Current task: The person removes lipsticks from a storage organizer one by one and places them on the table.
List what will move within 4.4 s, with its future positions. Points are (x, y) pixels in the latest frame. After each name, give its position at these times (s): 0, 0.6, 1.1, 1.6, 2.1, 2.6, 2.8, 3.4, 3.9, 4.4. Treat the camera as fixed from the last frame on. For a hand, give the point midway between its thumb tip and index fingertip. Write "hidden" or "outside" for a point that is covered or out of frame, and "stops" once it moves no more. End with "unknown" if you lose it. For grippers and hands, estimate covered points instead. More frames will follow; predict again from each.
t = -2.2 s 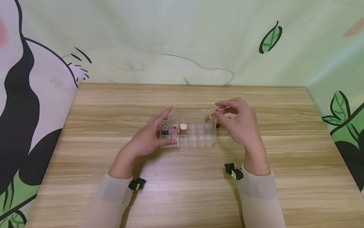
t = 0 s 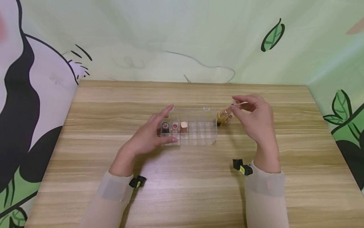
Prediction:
gold lipstick with clear cap: (228, 111) (232, 111) (235, 110) (237, 111) (240, 111) (242, 111) (243, 111) (243, 111) (242, 114) (241, 115)
right hand: (226, 104) (230, 103) (233, 102) (235, 102) (239, 102) (239, 102) (240, 103) (240, 104) (238, 106) (237, 107)

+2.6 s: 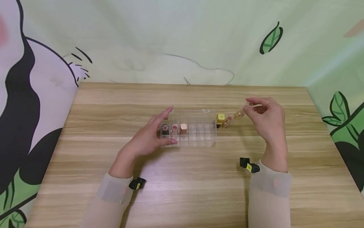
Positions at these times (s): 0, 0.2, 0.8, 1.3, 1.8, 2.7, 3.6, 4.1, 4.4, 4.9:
gold lipstick with clear cap: (241, 113) (242, 113) (242, 113) (241, 115) (241, 117) (238, 120) stops
right hand: (239, 104) (239, 104) (239, 105) (237, 107) (237, 109) (234, 112) (232, 114) stops

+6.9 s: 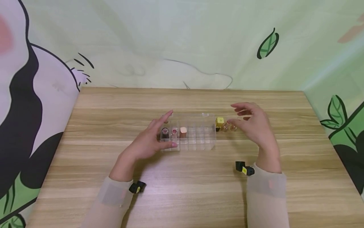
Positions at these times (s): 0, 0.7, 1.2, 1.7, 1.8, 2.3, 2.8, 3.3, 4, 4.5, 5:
right hand: (225, 114) (218, 115) (214, 116) (211, 117) (210, 117) (213, 116) (211, 117) (206, 118) stops

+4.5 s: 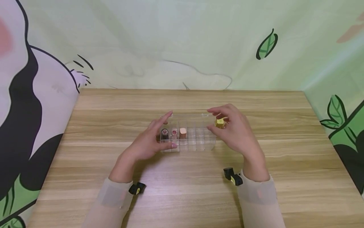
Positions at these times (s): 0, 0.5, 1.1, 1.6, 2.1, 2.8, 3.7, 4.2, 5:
right hand: (204, 119) (204, 119) (201, 120) (195, 121) (190, 123) (185, 127) (178, 131) (179, 130) (181, 127)

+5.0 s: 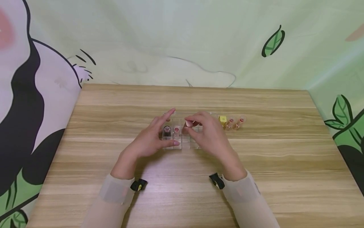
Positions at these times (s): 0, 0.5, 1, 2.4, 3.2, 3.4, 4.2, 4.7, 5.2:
square rose-gold lipstick: (188, 127) (192, 124) (198, 122) (214, 115) (216, 116) (217, 116) (220, 114) (222, 114) (225, 114)
right hand: (183, 124) (188, 120) (194, 117) (211, 110) (213, 110) (214, 110) (217, 109) (219, 109) (221, 109)

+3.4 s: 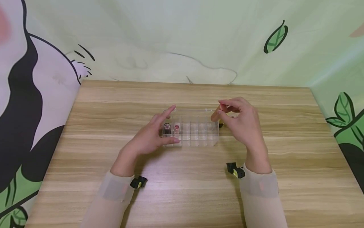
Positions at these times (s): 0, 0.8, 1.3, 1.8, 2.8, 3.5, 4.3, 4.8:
square rose-gold lipstick: (218, 113) (221, 112) (223, 111) (225, 112) (225, 116) (226, 117) (226, 120) (227, 120)
right hand: (215, 108) (218, 107) (220, 106) (222, 107) (221, 110) (221, 111) (221, 114) (222, 115)

